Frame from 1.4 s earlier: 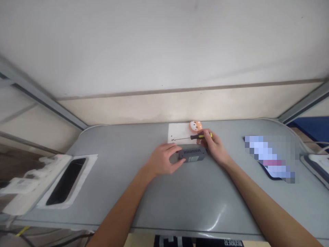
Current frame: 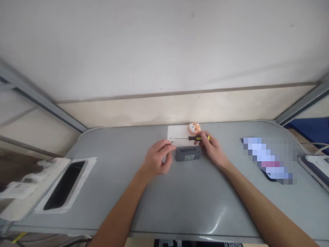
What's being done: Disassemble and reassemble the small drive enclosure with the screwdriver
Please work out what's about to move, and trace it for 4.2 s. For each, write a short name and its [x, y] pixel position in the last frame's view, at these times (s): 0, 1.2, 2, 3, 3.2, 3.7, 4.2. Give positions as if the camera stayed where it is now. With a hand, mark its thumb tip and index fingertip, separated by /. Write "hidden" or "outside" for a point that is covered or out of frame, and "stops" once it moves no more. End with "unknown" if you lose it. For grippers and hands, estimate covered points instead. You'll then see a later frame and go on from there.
black and yellow screwdriver: [194, 138] [210, 141] [210, 142] [195, 137] [189, 139] [198, 134] [207, 131]
dark gray enclosure body: [188, 154] [181, 155] [181, 155] [179, 154] [179, 154] [186, 158] [189, 161]
left hand: [169, 153]/[176, 151] [181, 156]/[183, 153] [183, 155]/[188, 152] [167, 147]/[174, 144] [165, 148]/[168, 145] [177, 151]/[177, 151] [182, 177]/[185, 153]
right hand: [203, 134]/[196, 137] [219, 132]/[216, 137] [218, 132]/[215, 138] [202, 134]/[196, 136] [196, 139]/[191, 138] [209, 130]/[201, 132] [219, 127]/[211, 129]

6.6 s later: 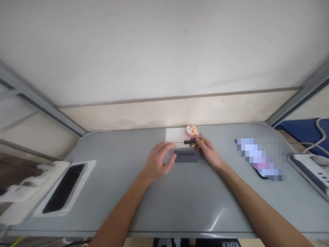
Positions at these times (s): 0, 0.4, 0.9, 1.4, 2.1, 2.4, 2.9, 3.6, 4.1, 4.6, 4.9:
black and yellow screwdriver: [189, 142] [205, 139] [205, 141] [205, 142] [205, 141] [208, 139] [211, 133] [218, 156] [213, 163] stops
dark gray enclosure body: [186, 156] [176, 156] [177, 157] [177, 158] [177, 157] [178, 157] [182, 156] [184, 155] [185, 155] [186, 158] [186, 158]
left hand: [173, 155]/[177, 149] [168, 156]/[173, 153] [179, 158]/[183, 152] [179, 158]/[184, 153] [179, 159]/[184, 153] [180, 159]/[186, 153] [176, 160]/[180, 152] [177, 151]/[178, 149] [177, 150]/[178, 148] [176, 151]/[179, 152] [178, 154]/[182, 151]
right hand: [196, 138]/[191, 141] [215, 131]/[210, 135] [212, 133]/[208, 137] [212, 133]/[208, 137] [213, 132]/[209, 136] [216, 131]/[213, 134] [223, 126]/[217, 131] [233, 139]/[219, 150] [222, 150]/[212, 163] [221, 153]/[213, 165] [224, 152]/[215, 164]

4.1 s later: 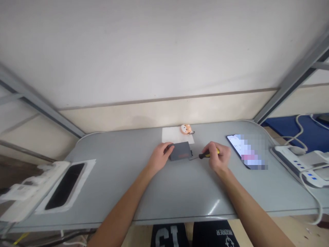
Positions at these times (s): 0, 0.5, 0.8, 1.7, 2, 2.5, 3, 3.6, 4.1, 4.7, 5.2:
black and yellow screwdriver: [204, 155] [203, 156] [205, 156] [205, 157] [205, 156] [205, 157] [204, 158] [191, 161] [196, 154] [203, 143] [203, 142]
left hand: [173, 147]/[174, 145] [172, 148]/[175, 149] [174, 151]/[177, 147] [174, 151]/[178, 148] [174, 151]/[178, 148] [173, 150]/[178, 149] [173, 151]/[179, 150] [173, 151]/[179, 151] [177, 156]/[179, 152] [168, 139]/[169, 140] [168, 141]/[169, 140]
right hand: [210, 144]/[203, 156] [210, 146]/[204, 157] [213, 145]/[205, 156] [214, 146]/[206, 157] [212, 145]/[205, 157] [212, 145]/[205, 157] [211, 146]/[205, 157] [197, 150]/[191, 159] [208, 141]/[198, 151] [216, 135]/[205, 140] [216, 135]/[206, 140]

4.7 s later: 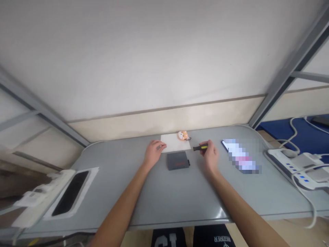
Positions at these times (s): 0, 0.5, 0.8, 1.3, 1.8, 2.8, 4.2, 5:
black and yellow screwdriver: [198, 148] [198, 148] [200, 149] [190, 152] [193, 157] [195, 145] [198, 144] [198, 160]
dark gray enclosure body: [177, 161] [177, 161] [178, 160] [173, 170] [173, 169] [172, 169] [172, 169] [181, 167]
left hand: [166, 146]/[167, 147] [166, 148]/[168, 146] [176, 164]/[177, 154] [170, 157]/[176, 153] [172, 156]/[177, 158] [168, 149]/[170, 150] [166, 150]/[169, 148] [180, 176]/[179, 160]
right hand: [209, 141]/[200, 146] [210, 141]/[201, 145] [213, 143]/[204, 146] [195, 139]/[192, 149] [196, 143]/[194, 154] [206, 136]/[199, 142] [206, 135]/[201, 141] [196, 145]/[200, 156]

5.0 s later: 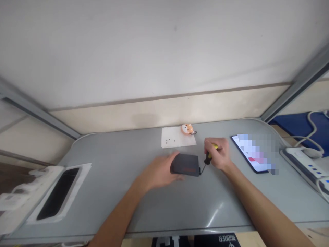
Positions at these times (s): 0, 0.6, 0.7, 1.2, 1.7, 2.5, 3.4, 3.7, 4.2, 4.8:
black and yellow screwdriver: [208, 160] [199, 157] [191, 163] [207, 152] [192, 155] [207, 140] [188, 152] [185, 149] [175, 143] [176, 142]
dark gray enclosure body: [185, 165] [188, 163] [186, 163] [180, 162] stops
dark gray enclosure cover: hidden [192, 162] [190, 162] [203, 157] [209, 156] stops
left hand: [185, 176]/[184, 157] [191, 180]/[183, 157] [190, 182]/[184, 157] [179, 173]/[181, 153] [171, 162]/[178, 158] [181, 140]/[181, 141] [169, 157]/[173, 156] stops
right hand: [206, 142]/[210, 155] [212, 143]/[204, 155] [201, 149]/[196, 161] [214, 136]/[209, 148] [196, 148]/[193, 160] [216, 129]/[209, 136] [195, 142]/[192, 151] [186, 141]/[185, 142] [177, 127]/[178, 129] [180, 127]/[180, 131]

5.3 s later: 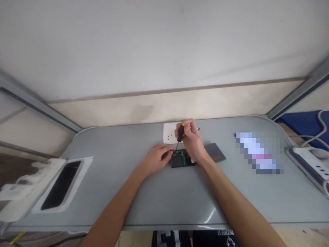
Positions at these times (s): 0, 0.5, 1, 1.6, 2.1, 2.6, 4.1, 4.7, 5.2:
black and yellow screwdriver: [180, 137] [182, 137] [182, 137] [182, 137] [183, 136] [192, 132] [203, 137] [203, 137] [199, 138]
dark gray enclosure body: [182, 159] [182, 159] [182, 159] [182, 159] [182, 159] [182, 158] [178, 153] [178, 151] [175, 153]
dark gray enclosure cover: [213, 153] [213, 153] [213, 153] [213, 153] [213, 153] [213, 153] [207, 153] [203, 151] [200, 152]
green circuit board: [184, 158] [184, 158] [184, 158] [184, 158] [184, 158] [184, 158] [183, 151] [194, 175] [191, 174]
left hand: [172, 152]/[176, 151] [172, 152]/[176, 152] [172, 153]/[175, 152] [172, 152]/[175, 152] [172, 153]/[175, 152] [173, 147]/[173, 151] [185, 161]/[188, 143] [198, 188]/[200, 168] [166, 151]/[165, 153]
right hand: [186, 122]/[184, 127] [189, 122]/[183, 130] [189, 123]/[183, 131] [188, 124]/[182, 133] [188, 124]/[183, 133] [209, 115]/[200, 125] [204, 152]/[199, 140] [202, 149]/[197, 140] [198, 149]/[193, 140]

